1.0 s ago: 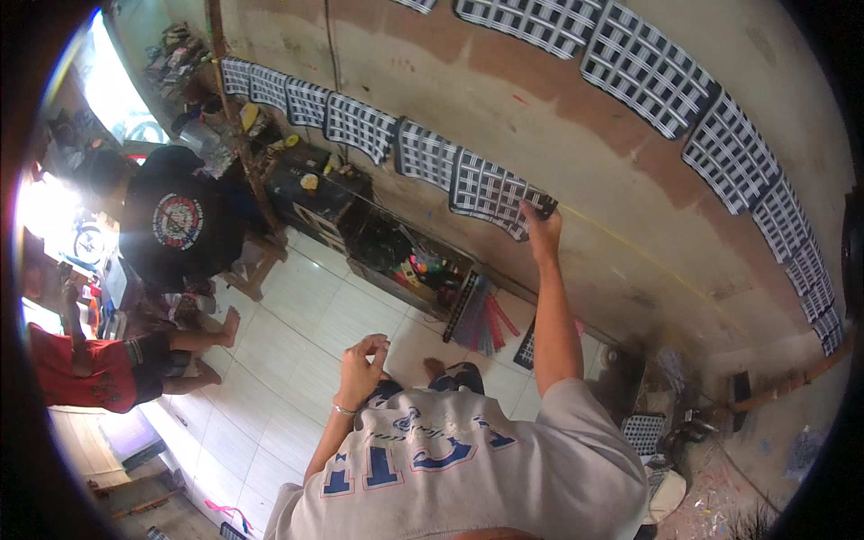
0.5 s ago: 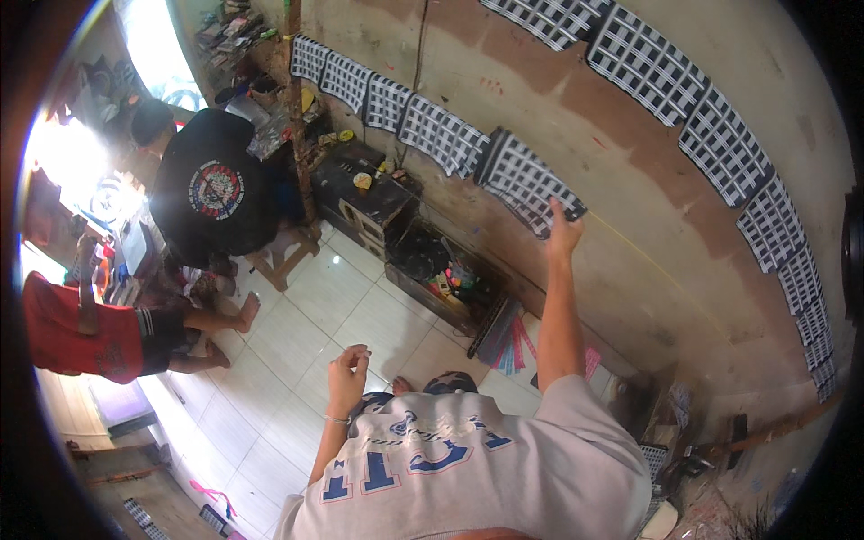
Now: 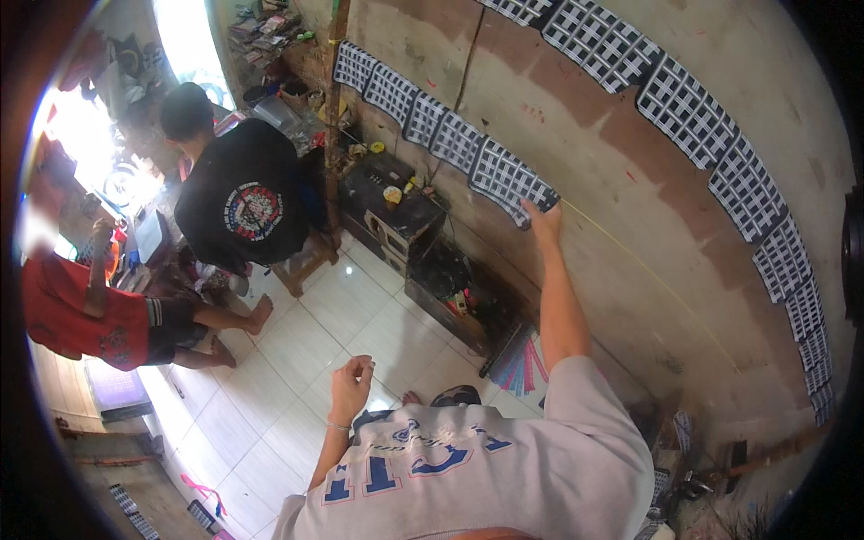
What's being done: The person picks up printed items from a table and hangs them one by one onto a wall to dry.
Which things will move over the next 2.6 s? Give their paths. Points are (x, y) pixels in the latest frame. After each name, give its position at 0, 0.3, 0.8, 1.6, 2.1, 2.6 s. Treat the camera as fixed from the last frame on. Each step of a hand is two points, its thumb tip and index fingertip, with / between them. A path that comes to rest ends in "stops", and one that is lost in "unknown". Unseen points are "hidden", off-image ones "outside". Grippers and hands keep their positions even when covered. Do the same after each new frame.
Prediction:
stack of black-and-white plaid printed cloths: (510, 182) (467, 148) (402, 97) (352, 67) (345, 68) (359, 208)
left hand: (371, 366)/(370, 362) (354, 367)/(354, 365) (327, 326)/(326, 326) (290, 239)/(290, 240) (284, 130)/(293, 134) (346, 164)/(354, 170)
right hand: (526, 199)/(537, 191) (484, 162)/(495, 156) (415, 104)/(426, 102) (362, 85)/(381, 84) (363, 66)/(363, 71) (393, 215)/(391, 220)

